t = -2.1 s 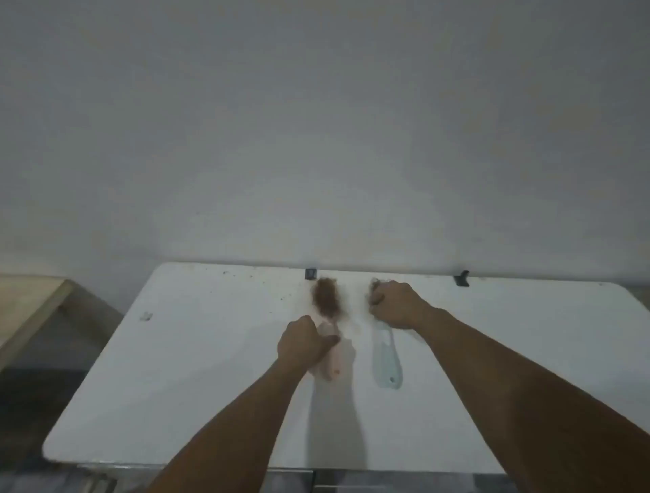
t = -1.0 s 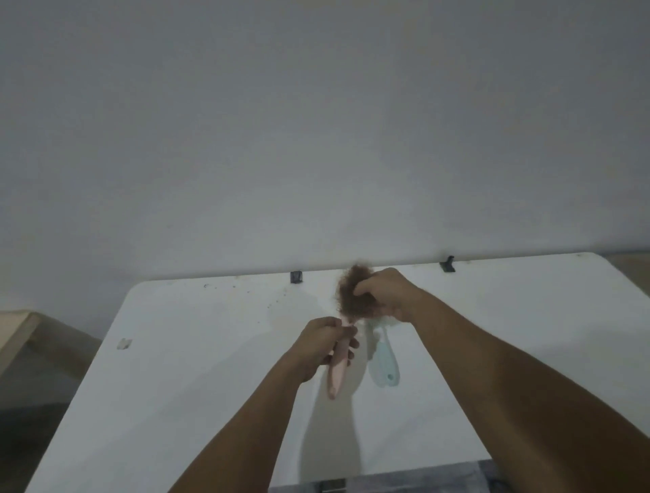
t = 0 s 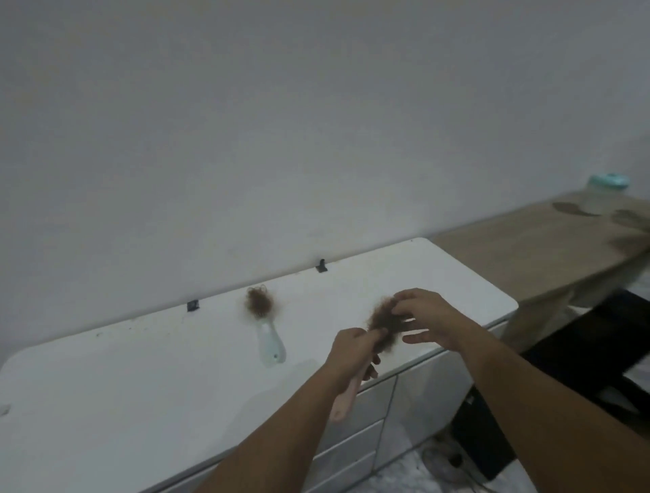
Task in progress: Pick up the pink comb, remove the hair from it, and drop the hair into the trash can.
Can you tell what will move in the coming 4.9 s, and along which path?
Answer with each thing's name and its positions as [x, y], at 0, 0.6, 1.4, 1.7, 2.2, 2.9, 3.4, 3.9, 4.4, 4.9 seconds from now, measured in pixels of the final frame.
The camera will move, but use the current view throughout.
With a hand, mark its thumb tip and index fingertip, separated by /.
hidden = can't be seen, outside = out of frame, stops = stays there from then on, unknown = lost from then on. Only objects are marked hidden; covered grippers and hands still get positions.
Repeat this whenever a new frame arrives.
pink comb: [368, 356] [420, 417] outside outside outside outside outside outside outside outside
clump of brown hair: [386, 320] [454, 398] outside outside outside outside outside outside stops
left hand: [386, 331]/[381, 351] [449, 389]/[441, 417] outside outside outside outside outside outside outside outside
right hand: [396, 312]/[391, 304] [474, 398]/[466, 385] outside outside outside outside outside outside outside outside

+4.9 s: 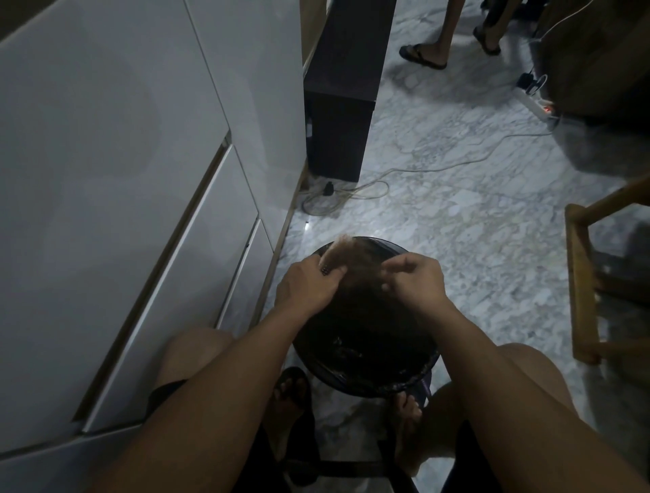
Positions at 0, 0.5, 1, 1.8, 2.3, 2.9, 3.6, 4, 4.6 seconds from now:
pink comb: [325, 269] [333, 274] [315, 263] [315, 258] [299, 244] [323, 254] [339, 269] [327, 259] [320, 258]
left hand: [345, 264]/[328, 271] [353, 270]/[338, 277] [331, 256]/[311, 262] [336, 254]/[323, 264] [311, 228]/[304, 250] [343, 241]/[330, 266] [355, 270]/[350, 280] [341, 258]/[337, 274] [331, 253]/[328, 270]
right hand: [387, 278]/[382, 271] [384, 268]/[381, 254] [410, 264]/[407, 262] [369, 276]/[373, 297] [387, 290]/[378, 298] [359, 283]/[356, 292] [367, 273]/[369, 263] [388, 267]/[390, 261] [398, 260]/[401, 263]

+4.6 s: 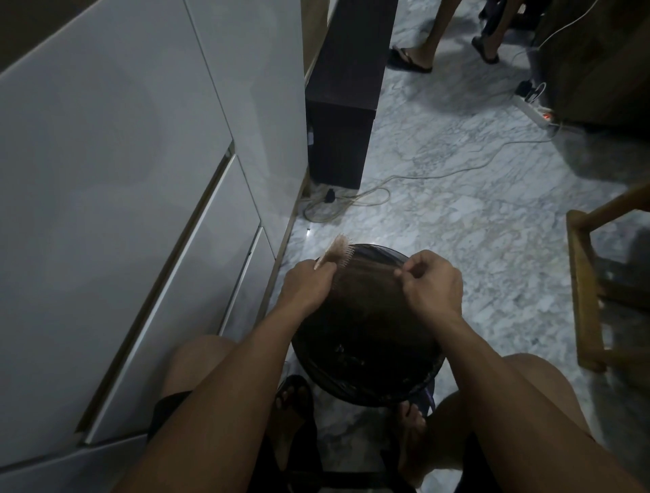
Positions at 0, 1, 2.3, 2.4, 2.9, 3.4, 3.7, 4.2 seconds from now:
pink comb: [322, 266] [328, 269] [345, 277] [345, 273] [327, 267] [326, 270] [311, 258] [345, 270]
clump of brown hair: [374, 280] [373, 285] [365, 298] [365, 300] [368, 288] [367, 287] [369, 281] [369, 294]
left hand: [333, 261]/[330, 278] [341, 255]/[330, 288] [343, 260]/[345, 286] [349, 264]/[349, 287] [334, 255]/[329, 283] [346, 256]/[330, 280] [330, 244]/[313, 269] [367, 260]/[354, 285]
right hand: [400, 268]/[403, 271] [390, 272]/[393, 277] [360, 303]/[354, 285] [358, 296]/[354, 295] [384, 276]/[387, 300] [384, 281]/[381, 294] [401, 281]/[392, 286] [350, 315]/[348, 286]

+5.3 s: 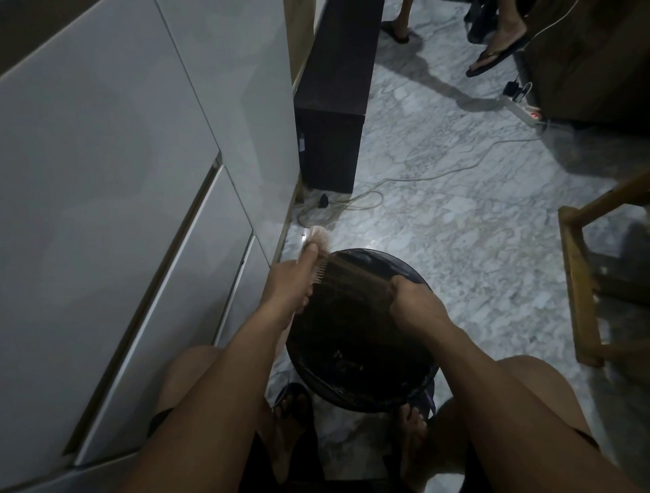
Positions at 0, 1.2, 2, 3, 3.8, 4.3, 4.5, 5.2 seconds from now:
pink comb: [308, 274] [336, 283] [336, 284] [335, 292] [336, 289] [331, 286] [326, 280] [337, 284]
clump of brown hair: [361, 285] [365, 298] [366, 296] [372, 286] [375, 286] [367, 285] [360, 290] [368, 296]
left hand: [313, 242]/[317, 276] [358, 273]/[350, 294] [352, 277]/[342, 299] [345, 295]/[341, 295] [343, 298]/[342, 283] [333, 293]/[341, 283] [329, 284]/[333, 275] [339, 293]/[343, 272]
right hand: [396, 298]/[390, 299] [362, 284]/[359, 278] [359, 285]/[355, 271] [371, 267]/[376, 257] [363, 289]/[374, 276] [369, 293]/[362, 290] [371, 298]/[364, 296] [372, 283]/[363, 291]

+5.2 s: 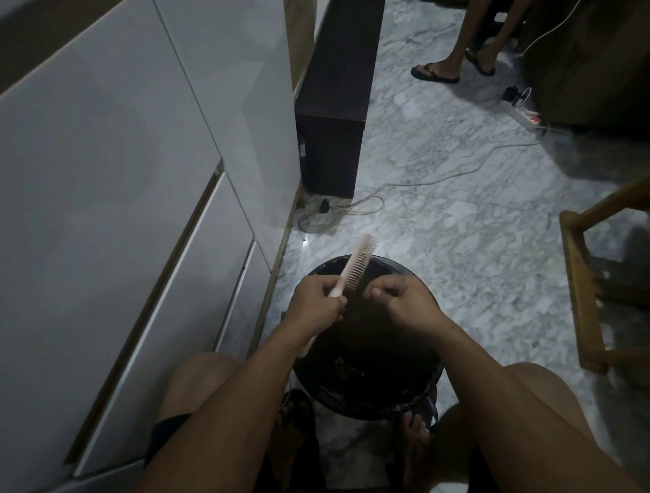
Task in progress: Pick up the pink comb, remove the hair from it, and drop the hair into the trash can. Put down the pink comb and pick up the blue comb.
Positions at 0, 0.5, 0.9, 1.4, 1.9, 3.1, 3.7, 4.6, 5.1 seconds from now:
pink comb: [338, 291] [332, 284] [341, 289] [342, 288] [331, 284] [341, 299] [346, 302] [264, 67] hidden
clump of brown hair: [370, 303] [376, 312] [373, 318] [374, 321] [371, 357] [371, 357] [371, 357] hidden hidden
left hand: [340, 299]/[344, 278] [337, 292]/[335, 275] [341, 294]/[343, 281] [340, 292]/[341, 281] [332, 283]/[331, 277] [343, 306]/[341, 274] [346, 309]/[351, 275] [266, 48]/[209, 42] unknown
right hand: [374, 290]/[365, 297] [394, 302]/[383, 308] [365, 304]/[375, 271] [373, 286]/[365, 295] [375, 314]/[373, 314] [389, 296]/[391, 287] [392, 273]/[392, 276] [328, 141]/[316, 95] unknown

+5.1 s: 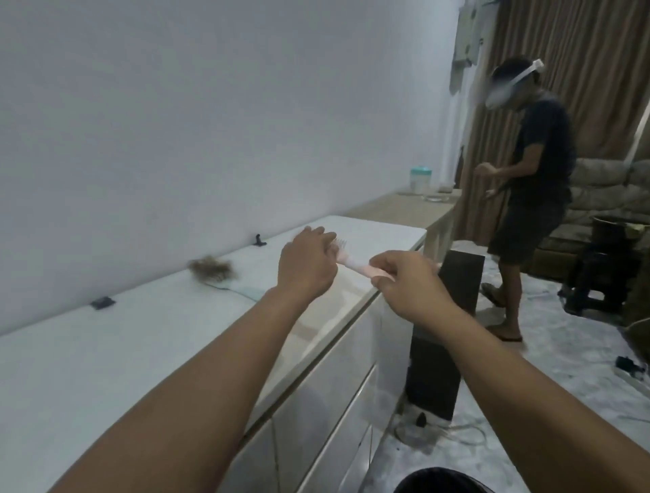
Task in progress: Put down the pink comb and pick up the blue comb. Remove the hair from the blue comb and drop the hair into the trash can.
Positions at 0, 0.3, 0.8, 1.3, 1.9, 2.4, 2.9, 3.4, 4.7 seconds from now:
pink comb: [352, 263] [247, 256] [175, 297] [180, 303] [191, 308] [191, 308] [191, 308] hidden hidden
light blue comb: [232, 286] [232, 286] [232, 286] [220, 285] [250, 271] [368, 279] [479, 371] [466, 463] outside
left hand: [328, 246]/[331, 244] [223, 239]/[228, 237] [159, 283]/[165, 282] [160, 293]/[164, 291] [187, 269]/[190, 263] [327, 262]/[334, 258] [447, 349]/[448, 330] [438, 429]/[427, 435] outside
right hand: [374, 275]/[369, 259] [272, 261]/[266, 252] [203, 300]/[198, 295] [215, 284]/[215, 283] [264, 283]/[257, 270] [387, 293]/[383, 279] [505, 395]/[500, 381] outside/[490, 478] outside

